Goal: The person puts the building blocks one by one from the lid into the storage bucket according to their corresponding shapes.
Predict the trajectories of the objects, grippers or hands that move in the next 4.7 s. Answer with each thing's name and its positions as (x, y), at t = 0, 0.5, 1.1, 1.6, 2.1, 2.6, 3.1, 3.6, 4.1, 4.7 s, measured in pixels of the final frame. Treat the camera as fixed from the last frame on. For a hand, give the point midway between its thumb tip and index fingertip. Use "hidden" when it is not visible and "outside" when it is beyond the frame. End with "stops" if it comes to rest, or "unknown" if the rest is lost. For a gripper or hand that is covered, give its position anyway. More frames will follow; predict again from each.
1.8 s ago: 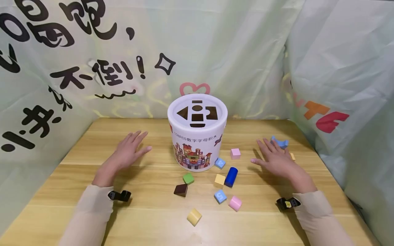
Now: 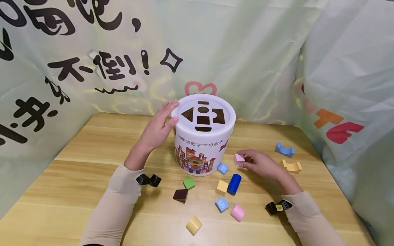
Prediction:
pink cube block: (239, 159) (241, 161) (246, 145) (248, 121) (232, 103) (208, 112) (205, 116) (202, 118) hidden hidden
right hand: (242, 160) (244, 162) (249, 145) (253, 120) (233, 105) (211, 112) (207, 115) (204, 119) (207, 118) (220, 120)

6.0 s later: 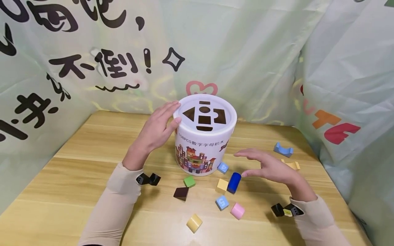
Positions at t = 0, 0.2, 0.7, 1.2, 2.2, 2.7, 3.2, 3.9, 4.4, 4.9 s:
dark blue cylinder block: (234, 182) (234, 182) (234, 182) (236, 183) (240, 179) (242, 171) (247, 162) (250, 138) (239, 120) (224, 102)
right hand: (242, 166) (240, 173) (238, 183) (239, 184) (246, 177) (246, 167) (251, 156) (254, 132) (243, 112) (226, 95)

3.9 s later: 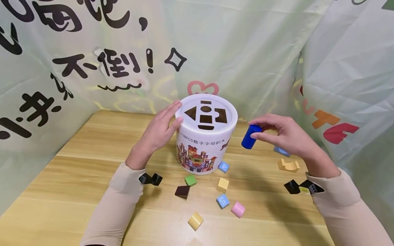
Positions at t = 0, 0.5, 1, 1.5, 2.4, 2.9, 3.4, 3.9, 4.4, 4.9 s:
dark blue cylinder block: (251, 137) (241, 119) (226, 102) (212, 99) (206, 107) hidden hidden hidden hidden hidden
right hand: (255, 131) (244, 111) (228, 94) (211, 91) (205, 103) (207, 104) (214, 107) (223, 115) (234, 129) (237, 147)

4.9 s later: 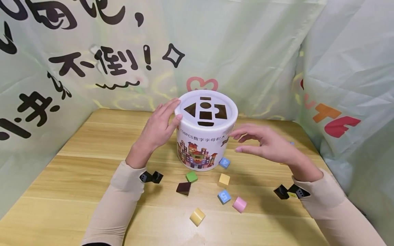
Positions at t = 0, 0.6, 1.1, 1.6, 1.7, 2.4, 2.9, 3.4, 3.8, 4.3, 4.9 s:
yellow cube block: (224, 180) (224, 180) (224, 180) (224, 180) (224, 180) (225, 181) (225, 175) (228, 160) (226, 149) (224, 131) (219, 112)
right hand: (237, 144) (231, 167) (226, 178) (224, 183) (224, 183) (226, 185) (227, 175) (230, 162) (229, 150) (228, 131) (221, 111)

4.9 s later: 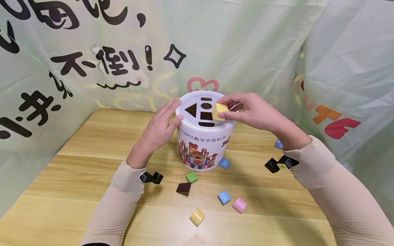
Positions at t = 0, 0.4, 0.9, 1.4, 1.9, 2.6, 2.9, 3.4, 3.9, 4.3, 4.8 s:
yellow cube block: (220, 112) (213, 107) (207, 110) (206, 114) (207, 114) hidden hidden hidden hidden hidden hidden
right hand: (222, 112) (215, 107) (208, 109) (207, 115) (207, 116) (208, 115) (212, 114) (225, 122) (230, 145) (230, 165) (229, 179)

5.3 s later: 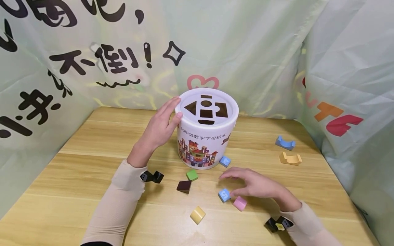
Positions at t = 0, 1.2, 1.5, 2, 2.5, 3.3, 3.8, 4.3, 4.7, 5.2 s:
light blue number 5 block: (225, 195) (225, 195) (225, 195) (225, 193) (225, 191) (227, 182) (227, 166) (228, 151) (228, 142) (227, 123)
right hand: (228, 188) (227, 196) (229, 197) (228, 195) (228, 193) (230, 184) (231, 168) (232, 154) (231, 144) (231, 124)

